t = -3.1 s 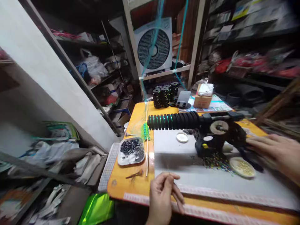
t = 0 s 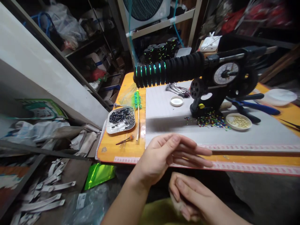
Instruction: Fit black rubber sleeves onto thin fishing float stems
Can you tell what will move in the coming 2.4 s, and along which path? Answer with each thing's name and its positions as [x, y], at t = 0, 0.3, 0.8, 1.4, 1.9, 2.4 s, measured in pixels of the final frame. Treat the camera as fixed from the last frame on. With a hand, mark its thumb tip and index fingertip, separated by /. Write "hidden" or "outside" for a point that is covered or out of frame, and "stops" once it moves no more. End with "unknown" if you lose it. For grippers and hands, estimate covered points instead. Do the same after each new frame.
left hand: [184, 134]/[194, 148] [184, 146]/[197, 162] [180, 149]/[189, 168] [179, 150]/[183, 173] [178, 152]/[186, 173] [176, 150]/[187, 165]
right hand: [173, 176]/[176, 199] [174, 184]/[173, 205] [186, 145]/[180, 144] [174, 141]/[173, 147] [175, 135]/[173, 143] [182, 140]/[178, 140]

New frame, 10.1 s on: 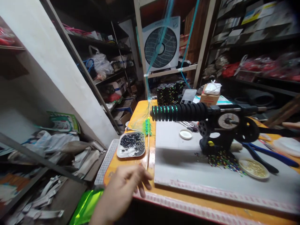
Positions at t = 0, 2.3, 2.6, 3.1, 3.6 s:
left hand: [144, 163]/[153, 179] [182, 183]/[183, 202] [183, 184]/[183, 199] [157, 152]/[165, 147] [184, 153]/[181, 164]

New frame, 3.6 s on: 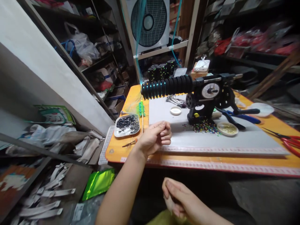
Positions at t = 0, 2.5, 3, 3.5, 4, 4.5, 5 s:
black hand-cranked winder shaft with spools: [166, 87] [166, 87] [161, 90] [164, 92] stops
left hand: [170, 121]/[168, 129] [162, 128]/[164, 139] unknown
right hand: [164, 179]/[165, 197] [233, 58]/[228, 60] [225, 89]/[224, 88] [232, 81]/[236, 65] [133, 93]/[134, 90] [138, 96]/[141, 94] [155, 73]/[170, 83]

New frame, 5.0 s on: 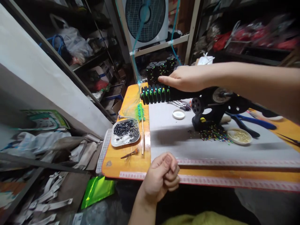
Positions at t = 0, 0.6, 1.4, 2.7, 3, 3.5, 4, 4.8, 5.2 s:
orange rubber stoppers on a wire bundle: [133, 153] [133, 153] [133, 153] [133, 153] [133, 153] [134, 151] [127, 147] [147, 151] [136, 160]
black hand-cranked winder shaft with spools: [166, 94] [170, 94] [175, 91] stops
left hand: [171, 156]/[172, 170] [176, 162]/[178, 175] [174, 166]/[179, 181] [148, 155]/[151, 163] [144, 165]/[150, 172] [133, 160]/[137, 155] [125, 149]/[129, 151] [150, 153]/[151, 153] [140, 159]/[142, 163]
right hand: [157, 75]/[175, 85] [136, 90]/[143, 95] [176, 117]/[171, 124] unknown

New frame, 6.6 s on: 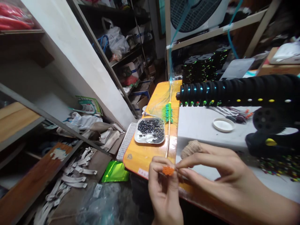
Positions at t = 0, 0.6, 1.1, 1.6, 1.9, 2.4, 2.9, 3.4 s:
orange rubber stoppers on a wire bundle: [168, 171] [120, 163] [152, 156] [152, 156] [152, 156] [152, 156] hidden hidden
bunch of black rubber sleeves on wires: [157, 139] [157, 139] [157, 139] [154, 139] [171, 153] [174, 162] [151, 147] [148, 151]
left hand: [169, 169]/[171, 173] [129, 159]/[136, 160] [152, 140]/[154, 133] [150, 137]/[153, 142] [176, 159]/[178, 164] [178, 163]/[182, 166] [154, 150]/[155, 158] [155, 153]/[154, 161]
right hand: [182, 166]/[178, 173] [189, 160]/[184, 166] [186, 153]/[178, 158] [186, 149]/[183, 153] [181, 155]/[178, 159] [183, 160]/[179, 166] [152, 140]/[150, 143] [160, 136]/[158, 141]

